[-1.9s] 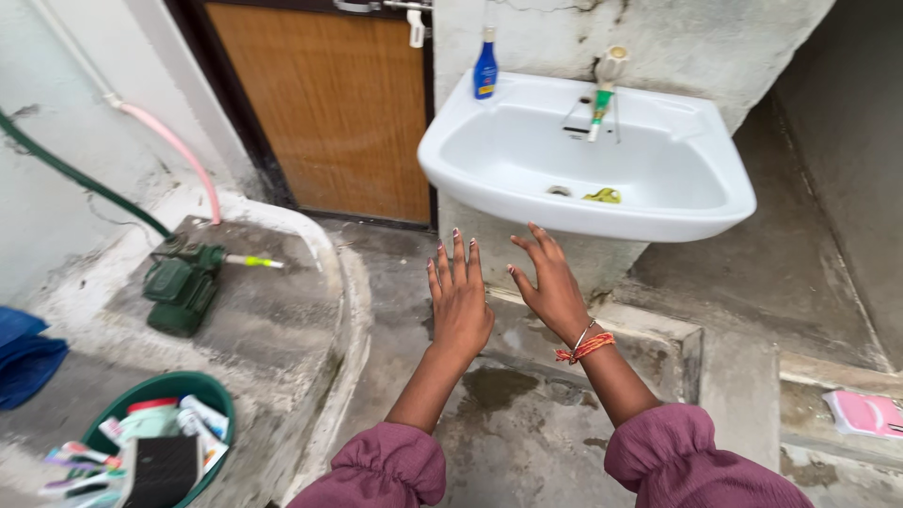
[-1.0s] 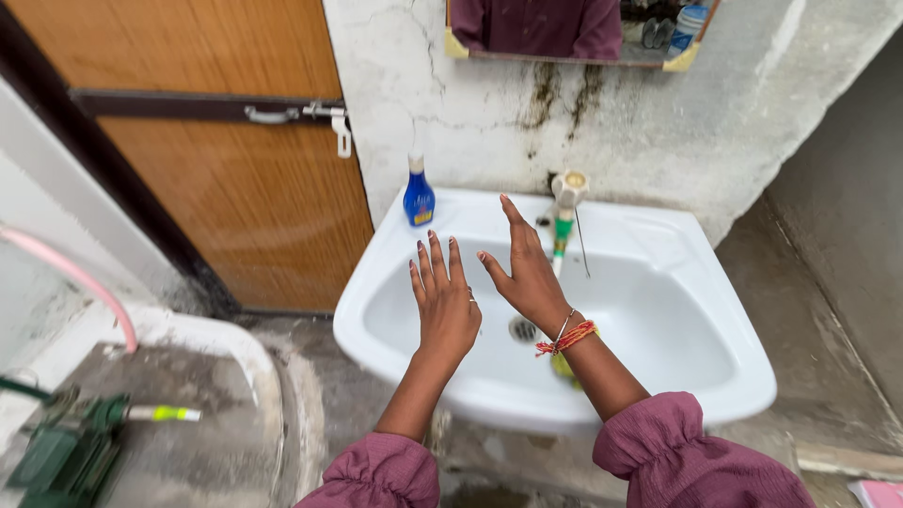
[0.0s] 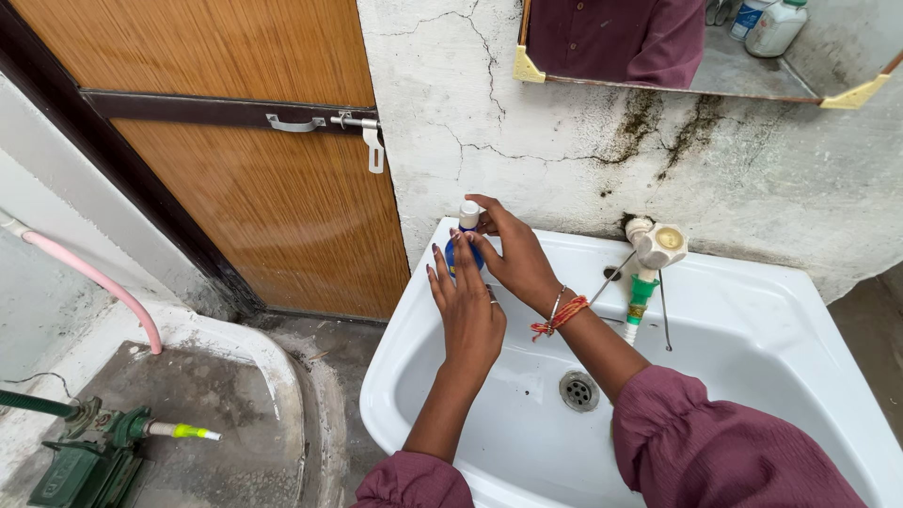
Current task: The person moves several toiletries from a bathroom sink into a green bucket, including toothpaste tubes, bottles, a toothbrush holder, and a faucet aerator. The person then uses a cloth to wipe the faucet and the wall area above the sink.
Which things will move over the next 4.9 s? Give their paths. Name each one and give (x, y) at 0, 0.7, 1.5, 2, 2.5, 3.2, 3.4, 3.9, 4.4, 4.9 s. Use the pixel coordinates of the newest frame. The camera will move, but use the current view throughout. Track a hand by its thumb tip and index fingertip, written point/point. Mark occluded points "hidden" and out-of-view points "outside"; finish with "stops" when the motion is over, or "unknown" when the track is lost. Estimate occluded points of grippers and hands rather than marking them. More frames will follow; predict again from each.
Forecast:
blue bottle with white cap: (466, 241) (477, 363) outside outside outside outside outside stops
left hand: (479, 296)/(460, 237) (493, 420)/(482, 355) outside outside outside outside outside outside outside outside/(649, 499)
right hand: (471, 237)/(468, 197) (492, 342)/(489, 288) outside outside outside outside outside outside outside (742, 473)/(720, 447)

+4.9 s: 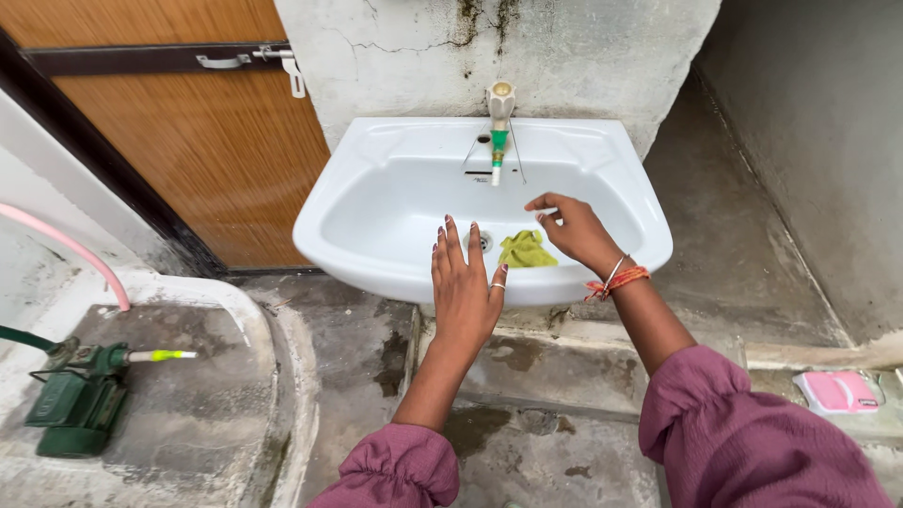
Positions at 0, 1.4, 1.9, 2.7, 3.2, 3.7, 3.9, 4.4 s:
U-shaped metal tongue cleaner: (514, 144) (503, 46) (436, 59) (59, 425) outside outside outside (63, 494)
left hand: (502, 267)/(470, 227) (479, 83)/(475, 82) (420, 90)/(416, 89) (134, 457)/(154, 446) outside outside outside outside
right hand: (541, 219)/(531, 209) (520, 87)/(523, 89) (459, 73)/(464, 70) (133, 391)/(136, 378) outside (123, 482)/(129, 478) (136, 463)/(141, 459) (148, 466)/(131, 434)

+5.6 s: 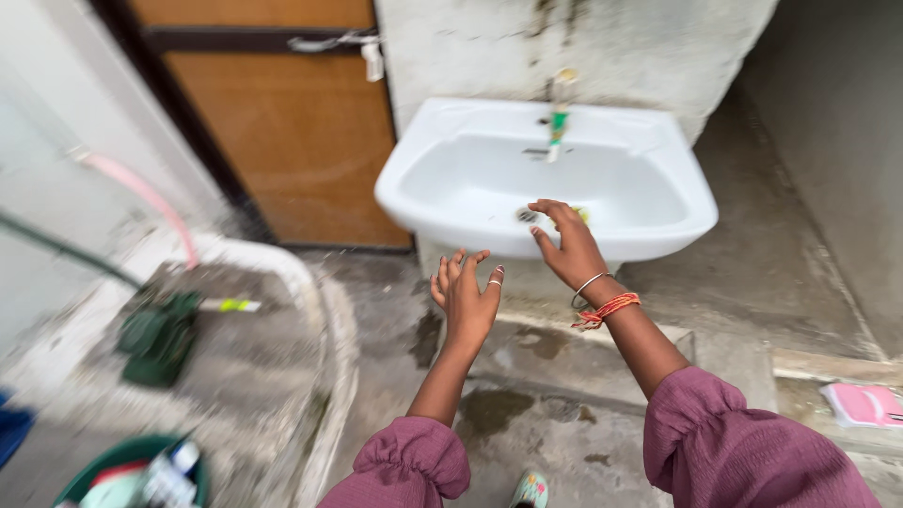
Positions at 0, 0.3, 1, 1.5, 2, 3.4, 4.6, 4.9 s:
green and white faucet nozzle: (557, 133) (557, 133) (557, 133) (557, 133) (557, 133) (557, 133) (540, 146) (539, 144)
yellow-green cloth: (580, 214) (580, 214) (563, 231) (579, 186) (580, 195) (562, 221) stops
left hand: (500, 274)/(487, 256) (555, 215)/(526, 195) (537, 179)/(508, 155) (553, 133)/(531, 125) (550, 134)/(537, 135) (548, 131)/(528, 117) (537, 100)/(526, 80) (552, 97)/(534, 91)
right hand: (534, 232)/(532, 209) (584, 205)/(579, 183) (559, 234)/(547, 222) (575, 189)/(574, 181) (576, 198)/(574, 188) (562, 137)/(564, 148) (536, 122)/(543, 130) (541, 132)/(544, 126)

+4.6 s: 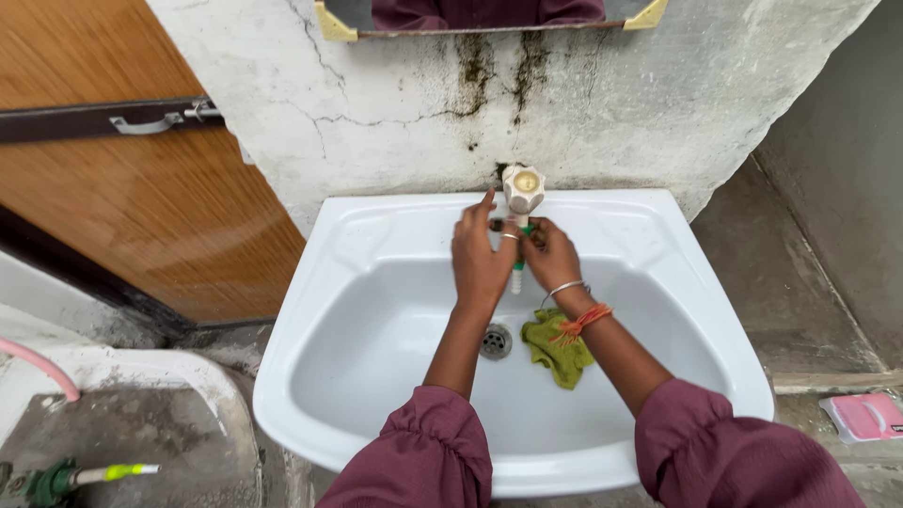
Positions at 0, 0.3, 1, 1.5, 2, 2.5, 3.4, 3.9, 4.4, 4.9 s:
green and white faucet nozzle: (519, 258) (519, 268) (520, 260) (515, 257) (517, 256) (521, 264) (536, 272) (545, 309) outside outside
left hand: (510, 220)/(489, 187) (533, 211)/(503, 193) (520, 238)/(510, 216) (510, 234)/(509, 220) (510, 237)/(511, 221) (512, 242)/(514, 227) (510, 247)/(511, 235) (535, 329)/(523, 293) outside outside
right hand: (510, 228)/(521, 230) (519, 242)/(523, 230) (521, 251)/(533, 230) (517, 247)/(529, 235) (519, 249)/(532, 237) (522, 250)/(533, 236) (535, 267)/(540, 242) (541, 311)/(544, 274) outside outside

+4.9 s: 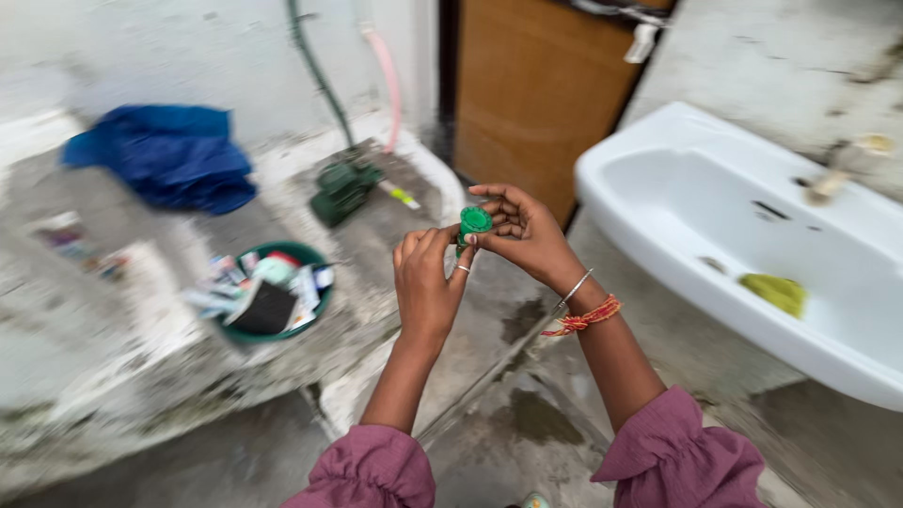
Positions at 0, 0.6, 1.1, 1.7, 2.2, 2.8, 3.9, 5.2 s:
green and white faucet nozzle: (473, 224) (285, 278) (309, 264) (316, 292) (299, 277) (299, 277) hidden hidden
yellow-green cloth: (773, 294) (773, 294) (773, 294) (773, 294) (773, 294) (773, 294) (738, 311) (809, 152)
left hand: (473, 249)/(460, 232) (291, 300)/(274, 283) (285, 319)/(265, 304) (293, 297)/(278, 281) (375, 253)/(370, 240) (653, 305)/(645, 247) (791, 177)/(797, 145) (763, 194)/(780, 185)
right hand: (473, 242)/(472, 195) (323, 276)/(304, 255) (319, 279)/(334, 265) (318, 306)/(322, 296) (390, 261)/(387, 254) (697, 312)/(692, 307) (740, 310)/(729, 299) (811, 136)/(800, 147)

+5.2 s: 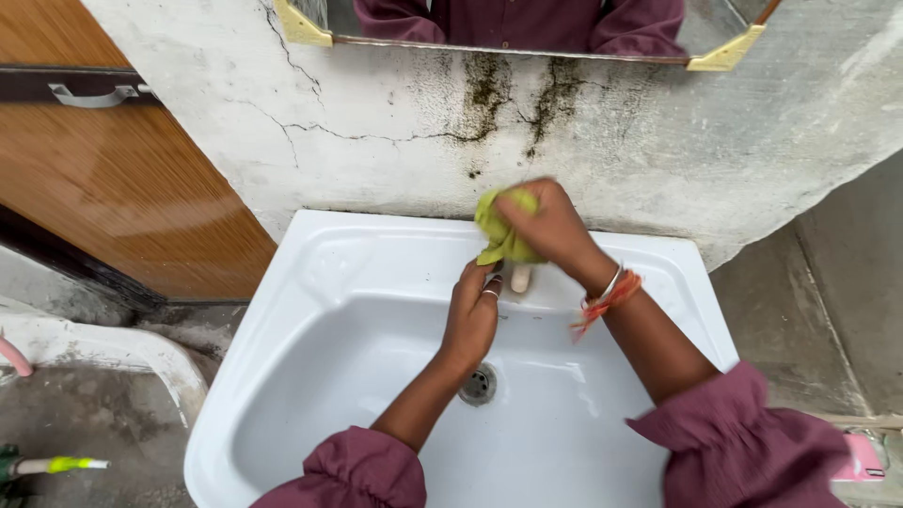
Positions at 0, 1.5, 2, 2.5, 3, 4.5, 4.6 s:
yellow-green cloth: (505, 226) (490, 230) (499, 209) (503, 222) (497, 210) (533, 246) (534, 245)
left hand: (492, 288)/(503, 258) (501, 286)/(515, 252) (497, 288)/(506, 242) (498, 293)/(507, 244) (500, 294)/(507, 238) stops
right hand: (494, 208)/(492, 218) (502, 249)/(502, 200) (507, 209)/(505, 198) (498, 204)/(508, 216) (503, 209)/(504, 209) (531, 263)/(537, 225) (528, 258)/(541, 223)

